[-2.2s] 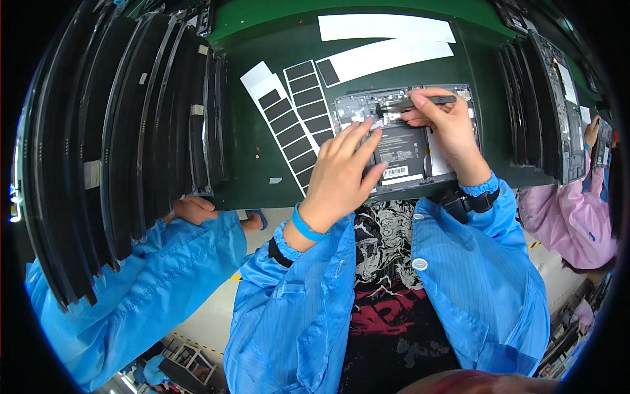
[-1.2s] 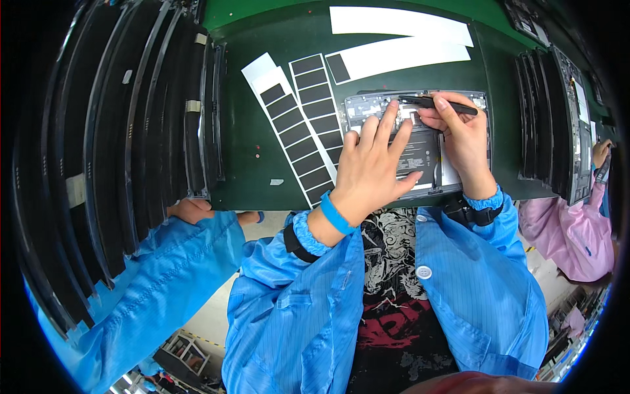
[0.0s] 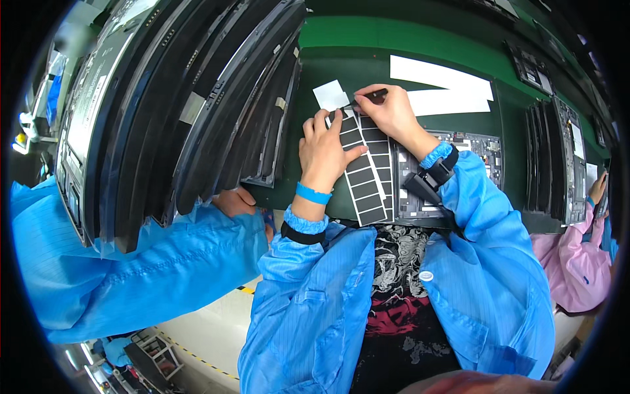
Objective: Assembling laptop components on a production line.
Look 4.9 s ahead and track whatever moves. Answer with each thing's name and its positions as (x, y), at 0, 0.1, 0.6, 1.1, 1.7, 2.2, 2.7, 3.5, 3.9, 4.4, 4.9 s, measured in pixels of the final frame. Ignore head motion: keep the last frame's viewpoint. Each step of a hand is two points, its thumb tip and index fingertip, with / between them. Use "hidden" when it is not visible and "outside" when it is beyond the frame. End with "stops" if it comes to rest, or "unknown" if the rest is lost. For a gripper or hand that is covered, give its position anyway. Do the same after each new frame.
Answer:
black tweezers: (368, 98) (376, 94) (505, 151) (497, 154) (497, 149) (502, 163) stops
open laptop chassis with battery: (448, 175) (448, 175) (448, 175) (448, 175) (448, 175) (448, 171) (419, 38) (349, 22) stops
open laptop chassis with battery: hidden hidden hidden hidden hidden hidden (520, 59) (507, 56) (481, 64) (450, 112) (439, 163)
small black sticker: (348, 111) (348, 105) (479, 146) (470, 158) (471, 154) (472, 151) hidden hidden hidden hidden hidden
left hand: (361, 151)/(338, 114) (361, 148)/(338, 112) (463, 202)/(469, 165) (470, 212)/(483, 183) (475, 205)/(484, 167) (401, 200)/(392, 177) (370, 173)/(361, 149) (373, 175)/(367, 155) (375, 173)/(370, 155) (422, 125)/(423, 120) (387, 160)/(375, 154)
right hand: (359, 99)/(358, 96) (367, 92)/(363, 91) (507, 146)/(503, 142) (500, 149)/(495, 147) (497, 147)/(492, 142) (494, 185)/(499, 169) (459, 50)/(463, 41) (485, 51)/(490, 46) (478, 86)/(483, 77) (447, 165)/(456, 142) (496, 168)/(499, 153)

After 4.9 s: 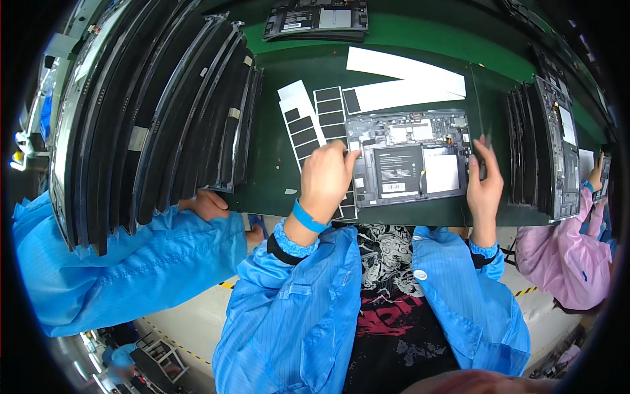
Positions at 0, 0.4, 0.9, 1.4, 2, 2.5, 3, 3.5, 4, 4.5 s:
black tweezers: (482, 153) (385, 76) (382, 82) (382, 84) (446, 114) (447, 117) (446, 117) (441, 120) (459, 109) (338, 94)
left hand: (353, 158)/(341, 153) (378, 133)/(353, 101) (382, 134)/(357, 100) (377, 128)/(358, 102) (406, 122)/(394, 122) (407, 120)/(395, 125) (409, 121)/(396, 127) (408, 122)/(395, 129) (413, 120)/(392, 135) (319, 160)/(296, 122)
right hand: (474, 159)/(477, 143) (380, 66)/(374, 74) (373, 78)/(374, 81) (373, 80)/(372, 82) (447, 105)/(442, 107) (446, 110)/(441, 109) (443, 111)/(439, 110) (440, 113)/(436, 112) (454, 104)/(449, 104) (326, 92)/(327, 94)

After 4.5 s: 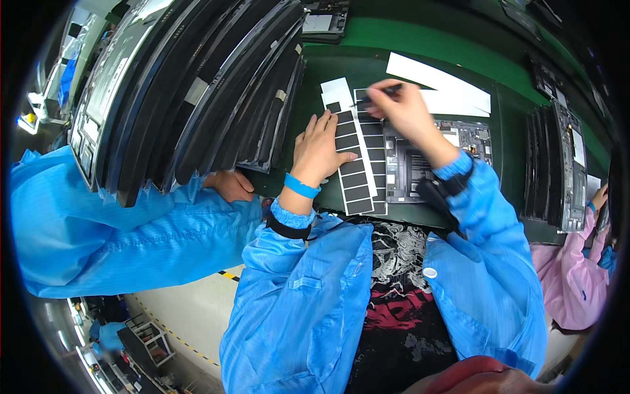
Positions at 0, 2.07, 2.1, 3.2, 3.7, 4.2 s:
black tweezers: (377, 96) (455, 120) (457, 123) (444, 132) (422, 106) (351, 94)
small black sticker: (335, 106) (422, 122) (425, 124) (415, 134) hidden hidden
left hand: (351, 155)/(333, 116) (369, 140)/(366, 112) (379, 146)/(379, 117) (424, 196)/(427, 157) (367, 130)/(360, 119) (354, 139)/(329, 110)
right hand: (370, 91)/(368, 93) (451, 110)/(446, 109) (457, 116)/(451, 115) (444, 128)/(438, 126) (414, 102)/(412, 102) (344, 95)/(348, 95)

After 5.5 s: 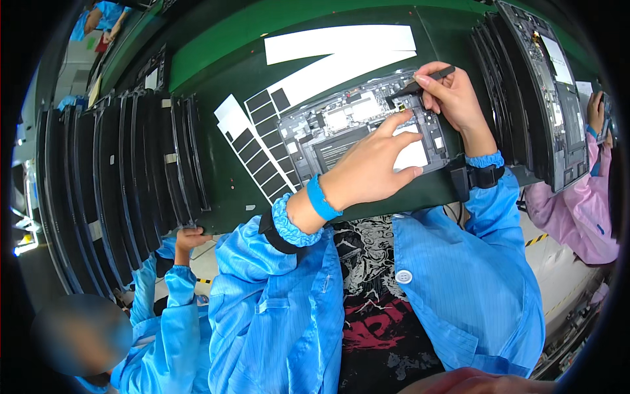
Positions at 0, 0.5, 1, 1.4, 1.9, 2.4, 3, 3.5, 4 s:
black tweezers: (424, 83) (420, 75) (438, 74) (452, 74) hidden hidden hidden hidden (319, 44)
open laptop chassis with battery: (364, 133) (364, 133) (364, 133) (367, 118) (249, 13) (228, 25) stops
open laptop chassis with battery: outside outside outside outside outside outside outside (366, 140) (368, 149)
small black sticker: (390, 102) (387, 90) hidden hidden hidden hidden hidden hidden hidden
left hand: (416, 171)/(417, 137) (414, 162)/(412, 123) (400, 181)/(393, 124) (309, 175)/(299, 144) (287, 165)/(264, 144) (291, 161)/(271, 138) (275, 153)/(257, 136) (321, 189)/(308, 161) (296, 113)/(279, 91)
right hand: (418, 78)/(414, 76) (415, 70)/(412, 70) (438, 70)/(426, 62) (438, 115)/(440, 94) outside outside outside (460, 147)/(470, 124) (301, 44)/(302, 49)

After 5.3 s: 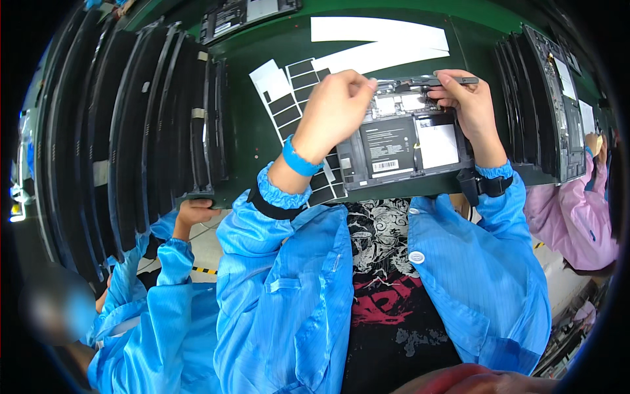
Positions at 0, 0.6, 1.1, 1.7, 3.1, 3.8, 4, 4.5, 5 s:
black tweezers: (448, 82) (448, 88) (443, 91) (469, 80) (419, 86) (415, 100) (413, 99) (334, 70) (316, 72)
small black sticker: (267, 97) (267, 97) (267, 97) (267, 97) (372, 101) (370, 101) (369, 96) hidden hidden
left hand: (373, 83)/(363, 89) (403, 89)/(390, 100) (403, 92)/(390, 100) (401, 94)/(380, 113) (355, 137)/(345, 110) (380, 164)/(377, 128) (396, 160)/(383, 116) (292, 110)/(276, 91) (305, 127)/(288, 98)
right hand: (443, 72)/(435, 71) (441, 81)/(435, 80) (437, 85)/(433, 83) (469, 74)/(460, 72) (413, 80)/(408, 79) (406, 90)/(402, 90) (405, 90)/(400, 88) (319, 68)/(324, 67) (301, 70)/(308, 71)

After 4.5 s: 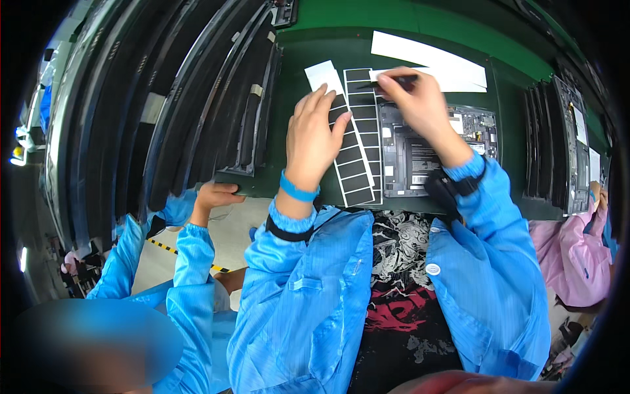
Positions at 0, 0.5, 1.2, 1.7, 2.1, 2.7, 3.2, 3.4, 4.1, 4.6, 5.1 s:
black tweezers: (388, 83) (365, 80) (364, 80) (383, 77) (508, 116) (496, 120) (494, 120) (495, 125) (493, 120) (501, 109) hidden
open laptop chassis with battery: (438, 151) (438, 151) (438, 151) (438, 151) (438, 151) (438, 151) (438, 151) (438, 151) (438, 151) (438, 151) (451, 131)
small black sticker: hidden hidden (339, 96) (386, 103) (419, 111) (467, 126) (468, 126) (467, 131) (465, 123) hidden hidden
left hand: (345, 114)/(331, 92) (349, 131)/(336, 99) (349, 129)/(335, 96) (348, 127)/(331, 91) (408, 135)/(404, 102) (461, 189)/(480, 152) (457, 190)/(475, 159) (458, 190)/(475, 160) (457, 189)/(474, 161) (466, 178)/(476, 135) (397, 165)/(378, 127)
right hand: (380, 79)/(381, 78) (357, 76)/(360, 77) (355, 82)/(358, 76) (376, 76)/(370, 71) (498, 107)/(494, 99) (496, 117)/(491, 114) (495, 116)/(491, 111) (497, 121)/(493, 117) (495, 116)/(491, 112) (499, 107)/(491, 100) (493, 149)/(502, 129)

